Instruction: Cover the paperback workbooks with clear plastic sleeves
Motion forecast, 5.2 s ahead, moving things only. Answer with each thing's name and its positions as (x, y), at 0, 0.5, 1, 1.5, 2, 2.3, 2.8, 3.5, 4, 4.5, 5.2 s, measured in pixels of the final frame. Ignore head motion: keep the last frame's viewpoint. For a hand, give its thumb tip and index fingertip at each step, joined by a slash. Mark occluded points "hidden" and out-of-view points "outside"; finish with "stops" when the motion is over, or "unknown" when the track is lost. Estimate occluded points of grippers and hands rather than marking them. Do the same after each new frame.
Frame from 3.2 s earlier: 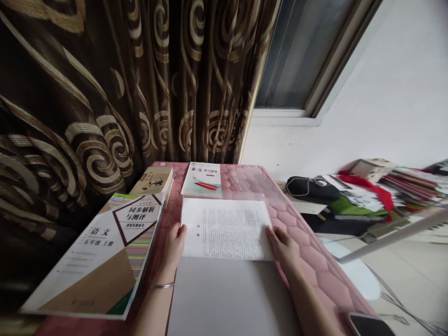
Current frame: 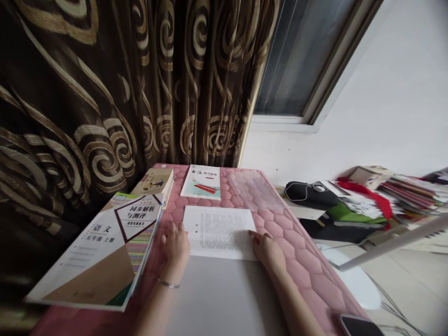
left hand: (184, 231)/(183, 227) (219, 226)/(214, 212) (213, 222)/(213, 209) (200, 216)/(191, 205) (211, 219)/(214, 209) (206, 217)/(203, 207) (195, 224)/(189, 214) (190, 245)/(189, 232) stops
right hand: (256, 237)/(250, 232) (257, 236)/(251, 231) (210, 218)/(211, 208) (237, 217)/(245, 210) (214, 216)/(216, 206) (226, 217)/(230, 208) (239, 218)/(245, 210) (185, 214)/(197, 206) (186, 216)/(194, 210) (185, 212)/(194, 209) (213, 231)/(211, 224)

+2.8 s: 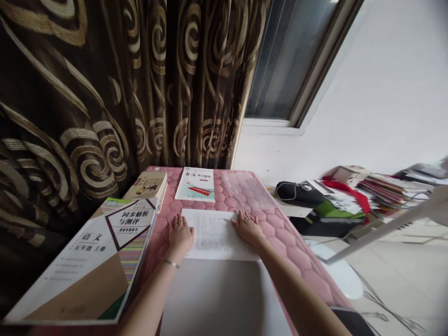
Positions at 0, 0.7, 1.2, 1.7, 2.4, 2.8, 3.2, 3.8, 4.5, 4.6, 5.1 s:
left hand: (190, 228)/(184, 218) (185, 249)/(184, 236) (186, 249)/(184, 236) (186, 250)/(183, 235) (185, 247)/(182, 235) (203, 247)/(199, 235) (259, 244)/(250, 229) (259, 248)/(251, 230) (260, 249)/(252, 232) (261, 249)/(251, 232) (211, 224)/(213, 213)
right hand: (234, 219)/(239, 211) (180, 218)/(191, 209) (181, 219)/(188, 213) (180, 215)/(189, 212) (208, 234)/(206, 226) (245, 247)/(239, 240) (249, 226)/(253, 230) (242, 209)/(249, 214) (242, 211)/(249, 214) (242, 210)/(249, 214) (208, 216)/(207, 210)

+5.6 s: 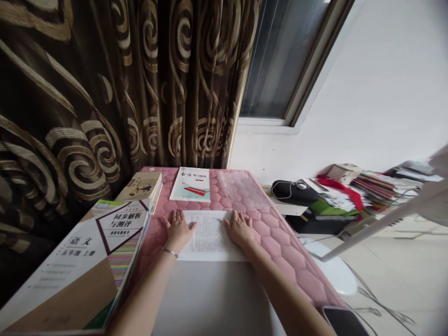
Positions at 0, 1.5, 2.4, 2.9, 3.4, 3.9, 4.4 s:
white and teal calligraphy workbook in clear sleeve: (212, 261) (224, 262) (229, 265) (203, 266) (200, 263) (198, 264) (202, 263)
right hand: (226, 220)/(233, 211) (241, 216)/(250, 219) unknown

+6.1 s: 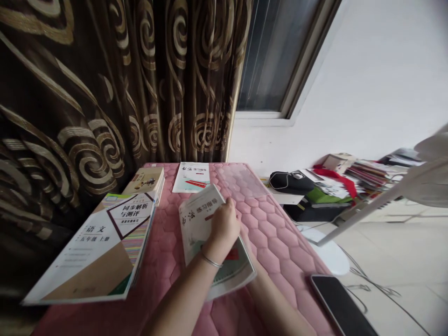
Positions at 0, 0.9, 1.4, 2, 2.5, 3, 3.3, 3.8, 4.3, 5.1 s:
white and teal calligraphy workbook in clear sleeve: (214, 241) (215, 232) (213, 232) stops
left hand: (235, 217)/(235, 209) (185, 217)/(189, 208) (197, 216)/(200, 212) (198, 211)/(194, 201) (201, 239)/(203, 224) (177, 254)/(186, 244) (176, 255)/(186, 248) (200, 277)/(204, 269) (184, 270)/(189, 272) (187, 277)/(193, 271)
right hand: (237, 215)/(215, 218) (232, 217)/(229, 221) (230, 218)/(226, 214) (211, 206)/(218, 198) (206, 241)/(209, 227) (243, 256)/(237, 244) (243, 254)/(233, 244) (213, 275)/(208, 272) (227, 274)/(223, 273) (233, 277)/(226, 270)

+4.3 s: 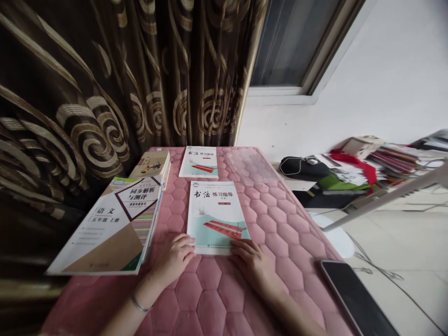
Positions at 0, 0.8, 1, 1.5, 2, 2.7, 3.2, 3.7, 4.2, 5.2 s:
left hand: (191, 250)/(196, 251) (194, 256)/(200, 251) (205, 251)/(212, 255) (186, 248)/(194, 251) (194, 254)/(201, 255) (211, 255)/(212, 255) (180, 221)/(187, 221) (180, 203)/(185, 199) (213, 231)/(216, 228) (180, 230)/(193, 229)
right hand: (233, 254)/(229, 253) (239, 257)/(232, 251) (213, 253)/(209, 249) (243, 253)/(235, 250) unknown

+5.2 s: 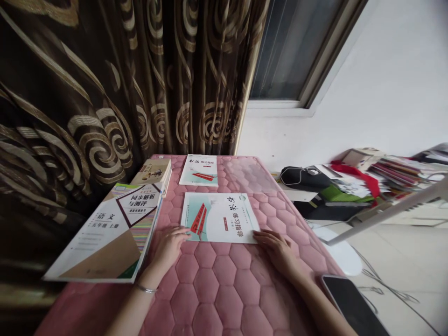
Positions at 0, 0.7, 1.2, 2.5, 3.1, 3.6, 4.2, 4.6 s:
white and teal calligraphy workbook in clear sleeve: (219, 217) (219, 217) (219, 217) (217, 220) (213, 230) (212, 218) stops
left hand: (179, 238)/(192, 238) (208, 240)/(213, 240) (191, 238)/(198, 237) (203, 238)/(204, 241) (181, 218)/(187, 212) (184, 209)/(188, 205) (200, 242)/(209, 241) (207, 256)/(212, 255)
right hand: (264, 243)/(253, 238) (222, 244)/(222, 236) (241, 240)/(236, 236) (224, 198)/(222, 197) (237, 225)/(237, 228) (235, 216)/(234, 218) (240, 231)/(235, 232) (216, 258)/(213, 251)

